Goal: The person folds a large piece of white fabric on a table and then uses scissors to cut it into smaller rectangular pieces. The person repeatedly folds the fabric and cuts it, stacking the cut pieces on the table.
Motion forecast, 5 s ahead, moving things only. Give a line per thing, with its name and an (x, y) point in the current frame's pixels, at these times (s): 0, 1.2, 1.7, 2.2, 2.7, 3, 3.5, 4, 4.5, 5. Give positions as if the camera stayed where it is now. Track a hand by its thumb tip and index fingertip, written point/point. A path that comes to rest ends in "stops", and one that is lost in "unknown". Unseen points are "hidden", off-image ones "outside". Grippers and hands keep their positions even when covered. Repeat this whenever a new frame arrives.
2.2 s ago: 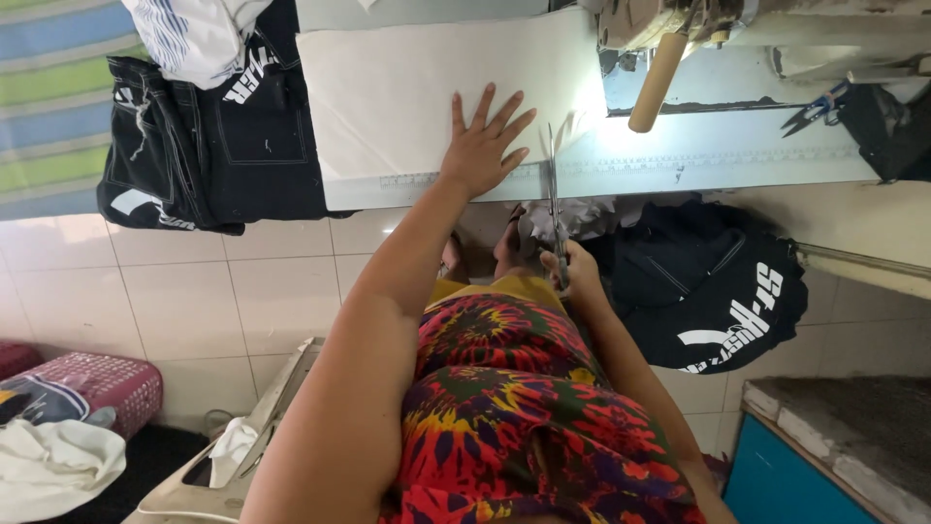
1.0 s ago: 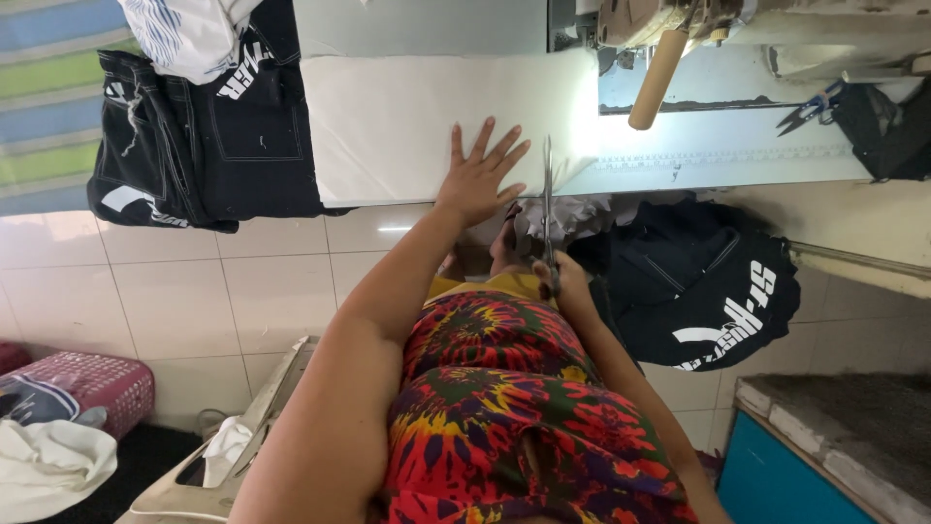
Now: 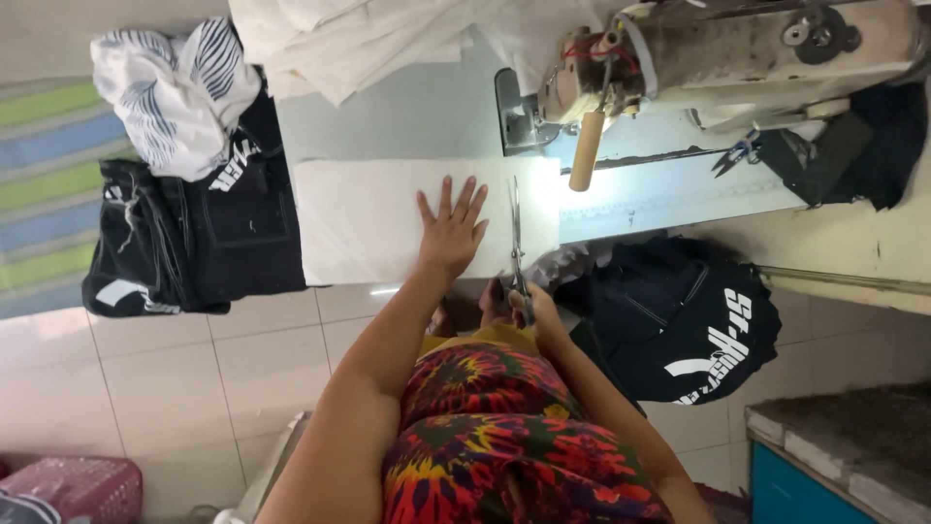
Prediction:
large metal scissors: (518, 262) (595, 274) (631, 218) (627, 155) (653, 183) (657, 190) (638, 190) stops
folded white fabric stack: (419, 218) (399, 193) (365, 171) outside outside stops
white fabric piece: hidden hidden hidden (568, 23) (562, 22) (551, 26) (426, 197) (447, 192) (392, 165) (448, 199)
left hand: (486, 222)/(485, 188) (485, 214)/(486, 178) (359, 183)/(344, 180) (378, 81)/(339, 45) (560, 16)/outside (524, 25)/(529, 20) (462, 248)/(467, 235) (392, 214)/(389, 208) (237, 225)/(229, 228) (362, 223)/(354, 192)
right hand: (505, 291)/(513, 301) (571, 293)/(572, 303) (596, 251)/(612, 263) (619, 188)/(645, 161) (616, 168)/(623, 141) (619, 165)/(622, 138) (461, 221)/(452, 210) (397, 201)/(406, 204) (520, 195)/(517, 206) (515, 219)/(495, 203)

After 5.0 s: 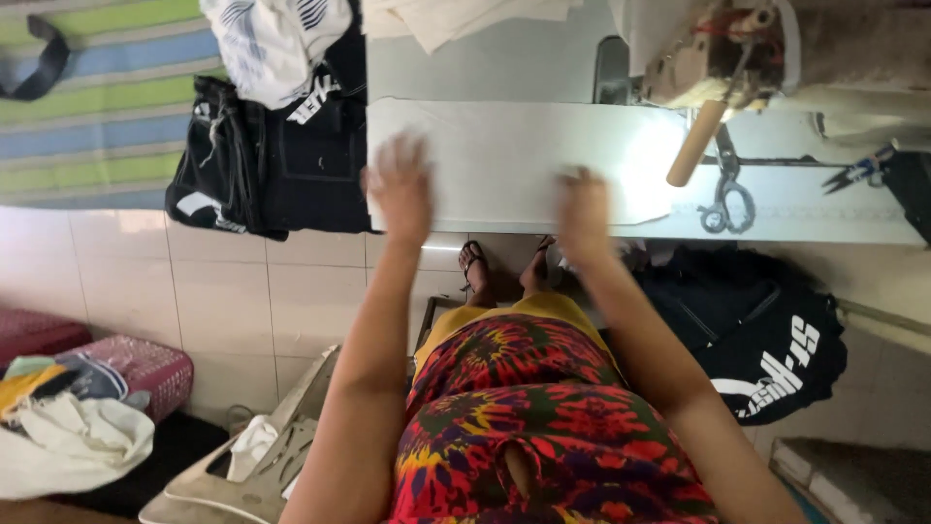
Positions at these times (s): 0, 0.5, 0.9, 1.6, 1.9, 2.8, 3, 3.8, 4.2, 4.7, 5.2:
white fabric piece: (512, 163) (512, 181) (512, 185) (512, 185) (512, 185) (512, 185) (512, 185) hidden hidden hidden hidden
white fabric piece: outside outside outside (514, 72) (435, 157) (530, 157) (519, 153) (514, 154) (516, 156) (515, 159) (511, 165)
left hand: (424, 172)/(422, 139) (539, 86)/(550, 67) outside (402, 104)/(417, 114) (375, 162)/(386, 139) (423, 147)/(407, 153) (401, 121)/(398, 126) (377, 182)/(369, 183) (379, 188)/(368, 192) (376, 190)/(360, 163) (456, 163)/(460, 132)
right hand: (582, 195)/(564, 174) (654, 195)/(667, 158) (640, 173)/(660, 147) (538, 163)/(550, 128) (531, 123)/(528, 122) (606, 223)/(594, 236) (627, 215)/(624, 205) (640, 205)/(654, 197) (636, 210)/(651, 200) (637, 213)/(651, 204) (538, 201)/(531, 174)

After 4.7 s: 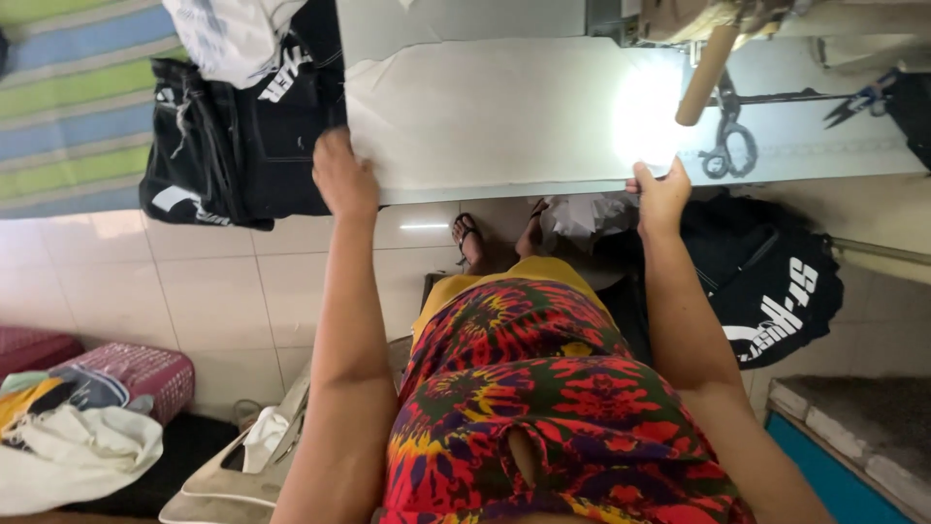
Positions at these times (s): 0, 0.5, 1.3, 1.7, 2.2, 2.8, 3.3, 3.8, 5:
white fabric piece: (509, 114) (509, 117) (596, 85) (596, 85) (596, 85) hidden hidden hidden hidden
white fabric piece: hidden hidden outside outside outside (479, 115) (493, 118) (497, 118) (530, 114)
left hand: (363, 162)/(343, 134) (446, 124)/(447, 90) outside outside (435, 14)/(437, 6) (312, 147)/(318, 118) (345, 181)/(336, 151) (350, 188)/(339, 158) outside
right hand: (638, 162)/(651, 152) (535, 158)/(526, 130) (639, 114)/(662, 88) (636, 122)/(660, 92) (471, 102)/(479, 52) (620, 115)/(619, 106) (621, 161)/(643, 129) (614, 161)/(643, 130) (624, 127)/(628, 116)

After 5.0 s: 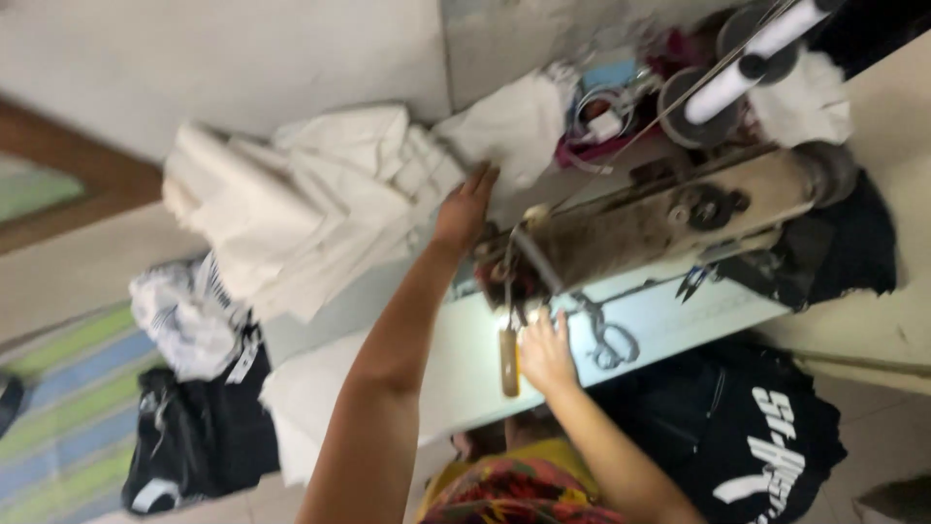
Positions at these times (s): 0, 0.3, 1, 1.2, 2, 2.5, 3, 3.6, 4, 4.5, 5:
white fabric piece: (509, 128) (519, 135) (393, 398) (351, 465) (339, 477) (307, 470) (306, 443) (377, 411) (396, 394) (398, 393) (405, 386)
left hand: (483, 202)/(494, 168) (507, 164)/(507, 150) (392, 424)/(389, 412) (361, 453)/(357, 443) (362, 432)/(343, 419) (311, 442)/(310, 424) (289, 412)/(281, 399) (260, 459)/(267, 450) (287, 460)/(283, 442) (287, 467)/(279, 448) (299, 460)/(291, 437)
right hand: (524, 345)/(526, 332) (513, 341)/(517, 321) (419, 395)/(412, 377) (384, 433)/(370, 411) (345, 468)/(340, 432) (359, 449)/(351, 443) (352, 392)/(356, 389) (526, 370)/(507, 357) (534, 383)/(535, 364) (528, 379)/(536, 353) (535, 387)/(543, 360)

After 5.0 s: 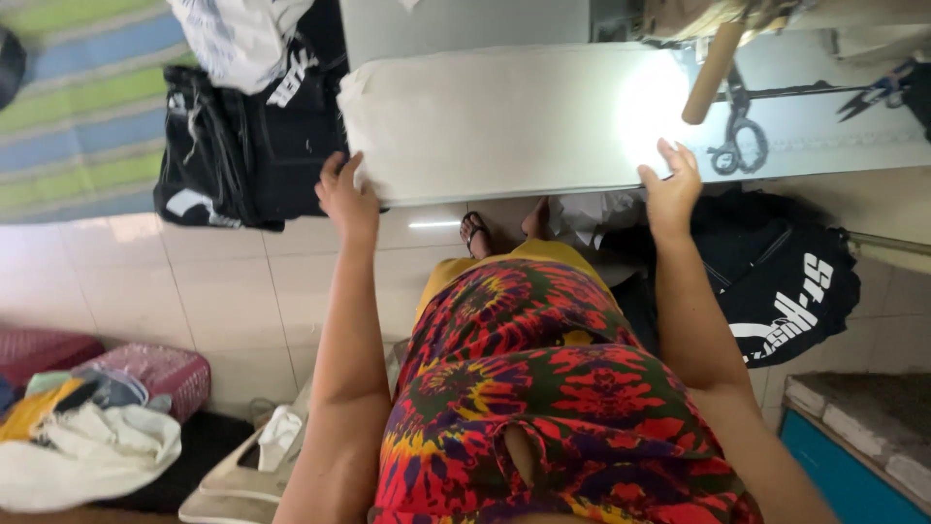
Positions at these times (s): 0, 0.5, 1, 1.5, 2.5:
large metal scissors: (738, 125) (738, 125) (730, 102) (746, 114) (746, 114)
white fabric piece: (512, 121) (506, 142) (504, 147) (510, 145) (498, 141)
left hand: (364, 186)/(360, 158) (443, 148)/(435, 113) (489, 145)/(491, 108) (522, 161)/(532, 124) (524, 161)/(530, 123)
right hand: (640, 168)/(663, 139) (490, 169)/(478, 142) (708, 147)/(735, 122) (589, 107)/(596, 65) (637, 124)/(659, 118)

